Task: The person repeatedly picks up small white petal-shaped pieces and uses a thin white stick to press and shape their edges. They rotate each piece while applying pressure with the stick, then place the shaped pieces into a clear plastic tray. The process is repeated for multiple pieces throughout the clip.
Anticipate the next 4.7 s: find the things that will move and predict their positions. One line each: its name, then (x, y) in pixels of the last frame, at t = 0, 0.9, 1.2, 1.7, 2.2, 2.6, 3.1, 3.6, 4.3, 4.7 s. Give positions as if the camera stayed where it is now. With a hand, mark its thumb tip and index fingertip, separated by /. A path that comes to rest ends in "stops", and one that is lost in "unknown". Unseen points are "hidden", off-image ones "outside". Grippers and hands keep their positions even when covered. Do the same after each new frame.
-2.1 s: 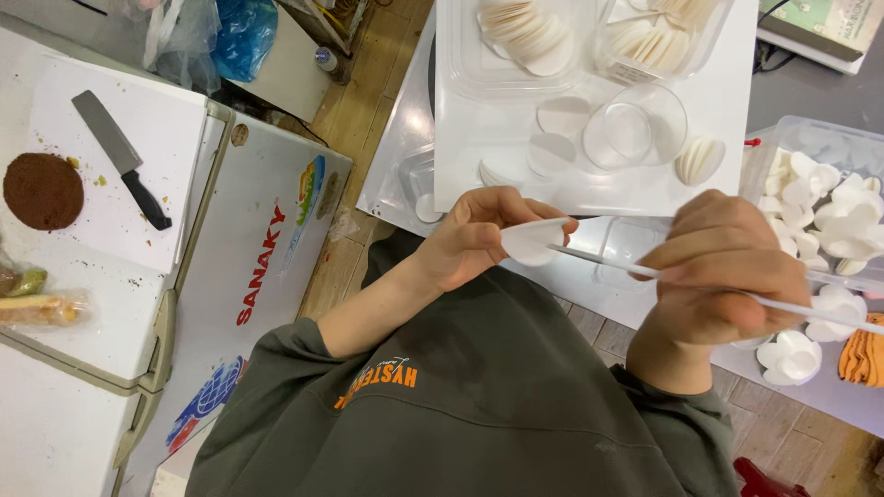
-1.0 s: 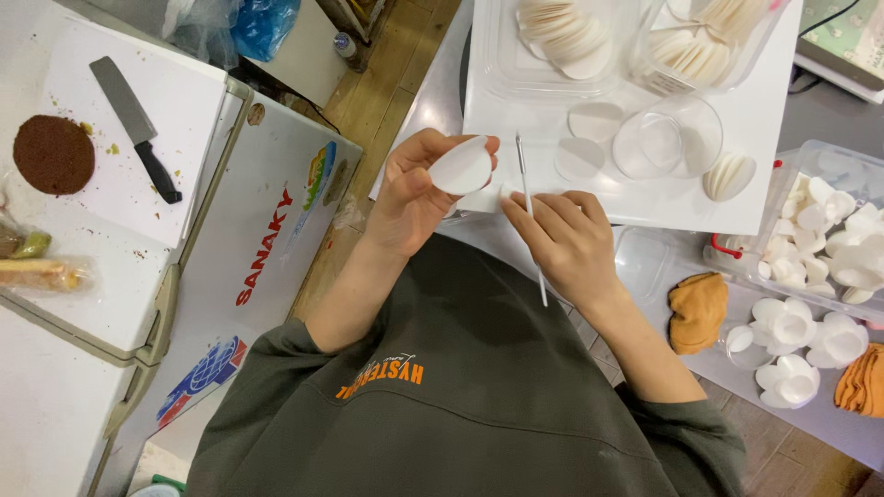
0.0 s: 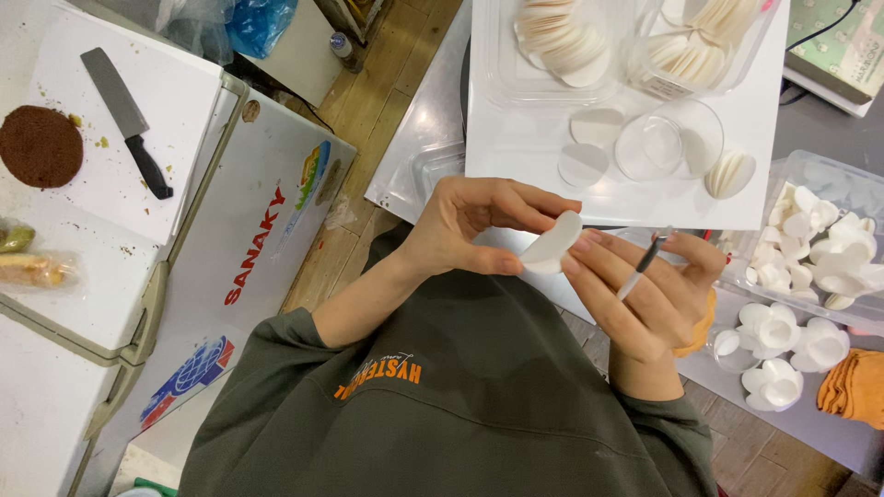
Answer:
thin white stick (brush): (638, 271) (619, 227) (623, 220) (794, 195) (762, 146) (732, 286) (685, 312) (644, 279) (682, 272) (666, 277)
white folded petal piece: (551, 243) (535, 214) (545, 205) (551, 205) (553, 205) (561, 215) (554, 209) (610, 283) (628, 224) (615, 221)
white round petal piece: (583, 163) (583, 163) (583, 163) (583, 163) (583, 163) (583, 163) (583, 163) (583, 163) (608, 195) (612, 194)
left hand: (519, 267)/(540, 227) (534, 221)/(530, 203) (554, 215)/(546, 204) (535, 200)/(547, 174) (543, 196)/(552, 184) (546, 204)/(561, 193) (540, 198)/(556, 185) (580, 250)/(579, 237) (590, 192)/(571, 196) (589, 204)/(582, 208)
right hand: (570, 256)/(570, 258) (566, 224)/(570, 212) (563, 212)/(578, 191) (723, 156)/(726, 142) (696, 134)/(708, 148) (694, 273)/(682, 246) (660, 313)/(636, 284) (621, 280)/(621, 265) (642, 228)/(680, 248) (627, 227)/(665, 257)

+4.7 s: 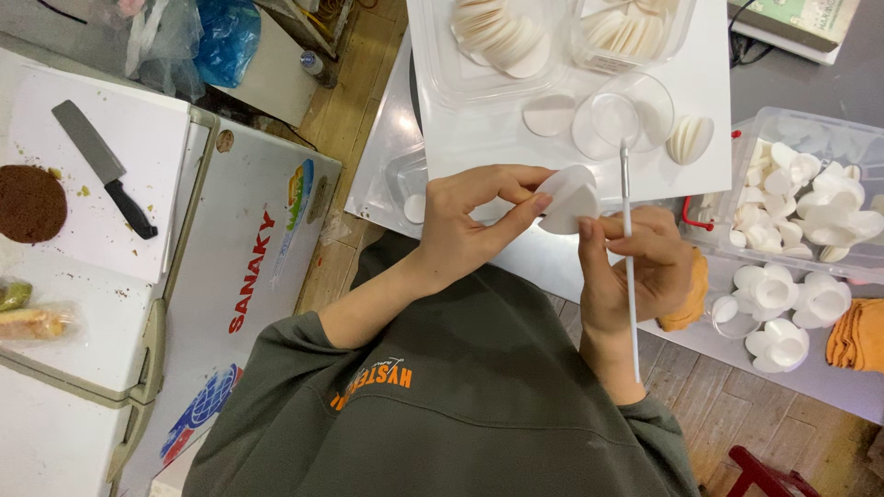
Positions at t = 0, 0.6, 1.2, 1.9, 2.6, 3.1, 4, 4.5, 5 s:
thin white stick (brush): (630, 260) (636, 253) (625, 254) (607, 245) (631, 261) (831, 200) (755, 175) (728, 208) (629, 261)
white folded petal piece: (570, 211) (571, 201) (573, 202) (547, 206) (550, 250) (774, 111) (692, 84) stops
white round petal pieces: hidden hidden hidden hidden hidden hidden hidden (499, 81) (551, 226)
left hand: (542, 198)/(536, 202) (546, 203)/(538, 213) (543, 229)/(535, 218) (552, 216)/(546, 169) (546, 266)/(550, 234) (510, 201)/(528, 188) (523, 81)/(521, 79) (527, 70)/(514, 75) (541, 213)/(537, 195)
right hand: (587, 215)/(626, 240) (592, 206)/(628, 229) (580, 209)/(615, 235) (552, 223)/(603, 231) (569, 239)/(619, 242) (792, 131)/(831, 145) (722, 143)/(743, 157) (690, 171)/(714, 186) (573, 228)/(580, 212)

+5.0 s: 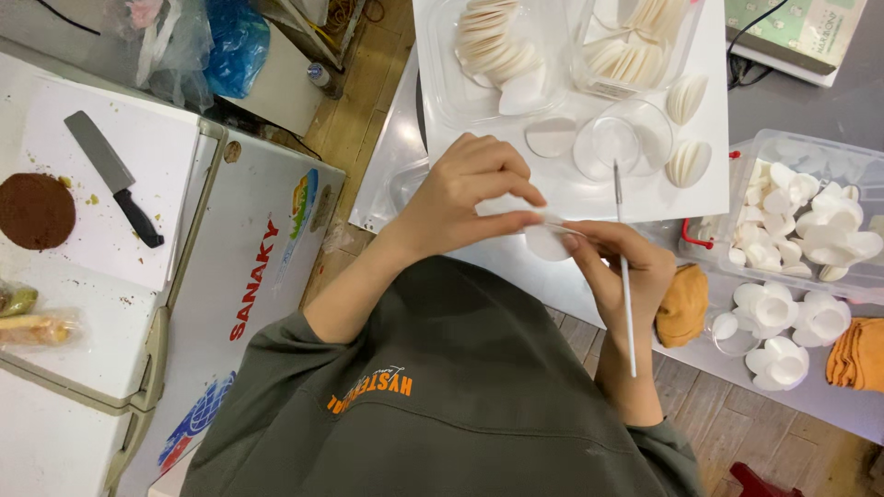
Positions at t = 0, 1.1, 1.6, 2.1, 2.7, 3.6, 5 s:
thin white stick (brush): (624, 269) (647, 262) (642, 262) (620, 265) (605, 260) (627, 270) (638, 295)
white round petal pieces: (547, 235) (564, 226) (558, 218) (544, 214) (542, 220) (567, 236) (515, 245)
left hand: (537, 222)/(533, 204) (534, 201)/(546, 191) (528, 203)/(529, 194) (543, 218)/(547, 191) (546, 209)/(569, 176) (537, 277)/(546, 273) (492, 260)/(514, 223)
right hand: (569, 236)/(576, 221) (589, 221)/(614, 228) (590, 224)/(603, 217) (569, 227)/(579, 212) (556, 235)/(558, 220) (580, 252)/(590, 235) (595, 268)/(578, 237)

